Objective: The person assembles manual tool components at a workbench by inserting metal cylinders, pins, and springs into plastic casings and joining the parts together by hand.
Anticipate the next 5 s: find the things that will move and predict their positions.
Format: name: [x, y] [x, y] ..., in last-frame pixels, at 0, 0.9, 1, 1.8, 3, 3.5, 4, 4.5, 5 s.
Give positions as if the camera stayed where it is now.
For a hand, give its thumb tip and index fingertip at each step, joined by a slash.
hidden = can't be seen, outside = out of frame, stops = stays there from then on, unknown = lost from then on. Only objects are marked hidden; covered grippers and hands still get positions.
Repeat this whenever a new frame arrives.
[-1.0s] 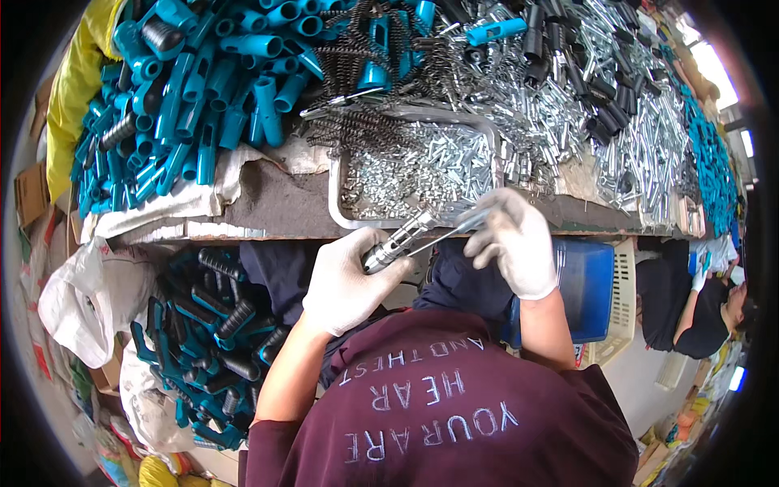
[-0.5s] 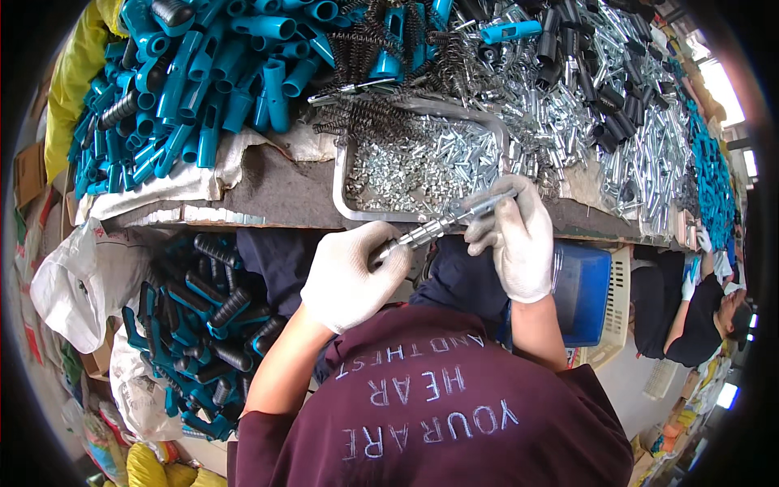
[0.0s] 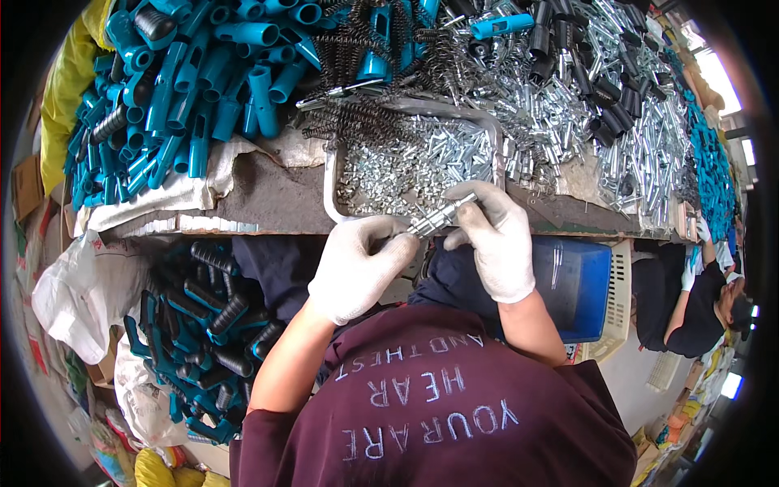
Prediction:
slotted metal cylinder: [420, 228] [395, 186] [398, 183] [400, 206] hidden hidden hidden hidden hidden
thin metal rod: [460, 203] [425, 164] [426, 162] [435, 190] hidden hidden hidden hidden hidden
teal slotted plastic casing: hidden [387, 30] [387, 30] [524, 172] [455, 223] [417, 186] [409, 178] [419, 181] [458, 189]
left hand: [409, 245]/[409, 249] [397, 192]/[390, 202] [398, 192]/[390, 201] [407, 212]/[400, 226] [413, 223]/[410, 215] [412, 216]/[410, 199] [406, 204]/[399, 182] [413, 210]/[406, 188] [448, 218]/[440, 192]
right hand: [460, 205]/[445, 196] [388, 66]/[399, 36] [382, 67]/[398, 34] [536, 150]/[535, 130] [477, 205]/[463, 209] [463, 162]/[462, 159] [441, 189]/[448, 191] [440, 189]/[453, 193] [466, 186]/[452, 180]

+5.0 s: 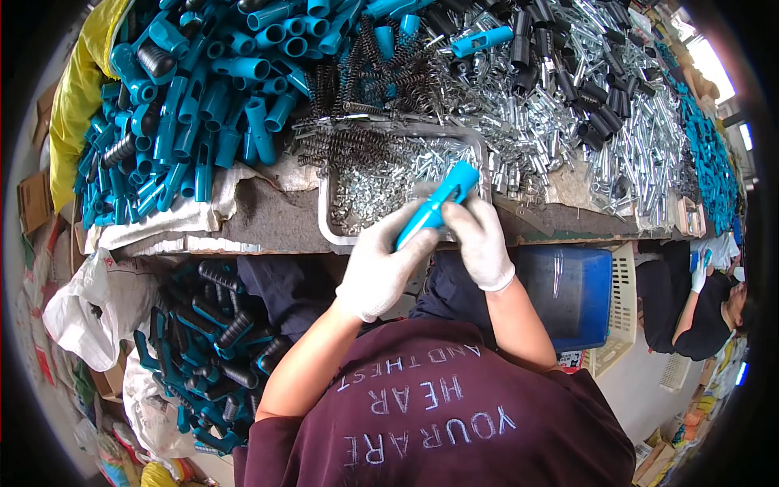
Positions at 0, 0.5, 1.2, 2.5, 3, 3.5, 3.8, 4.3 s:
slotted metal cylinder: hidden [472, 234] [455, 278] [475, 279] [477, 293] [486, 276] hidden hidden
teal slotted plastic casing: [438, 205] [510, 188] [442, 213] [458, 206] [463, 210] [483, 197] [511, 166] [588, 87]
left hand: [430, 233]/[424, 209] [416, 195]/[410, 191] [437, 213]/[424, 212] [444, 209]/[430, 211] [457, 213]/[452, 209] [456, 219]/[444, 215] [478, 214]/[477, 249] [457, 245]/[463, 261]
right hand: [448, 201]/[435, 196] [527, 183]/[500, 176] [457, 221]/[440, 195] [476, 197]/[440, 199] [478, 203]/[442, 226] [505, 197]/[470, 193] [530, 170]/[499, 161] [584, 94]/[582, 104]

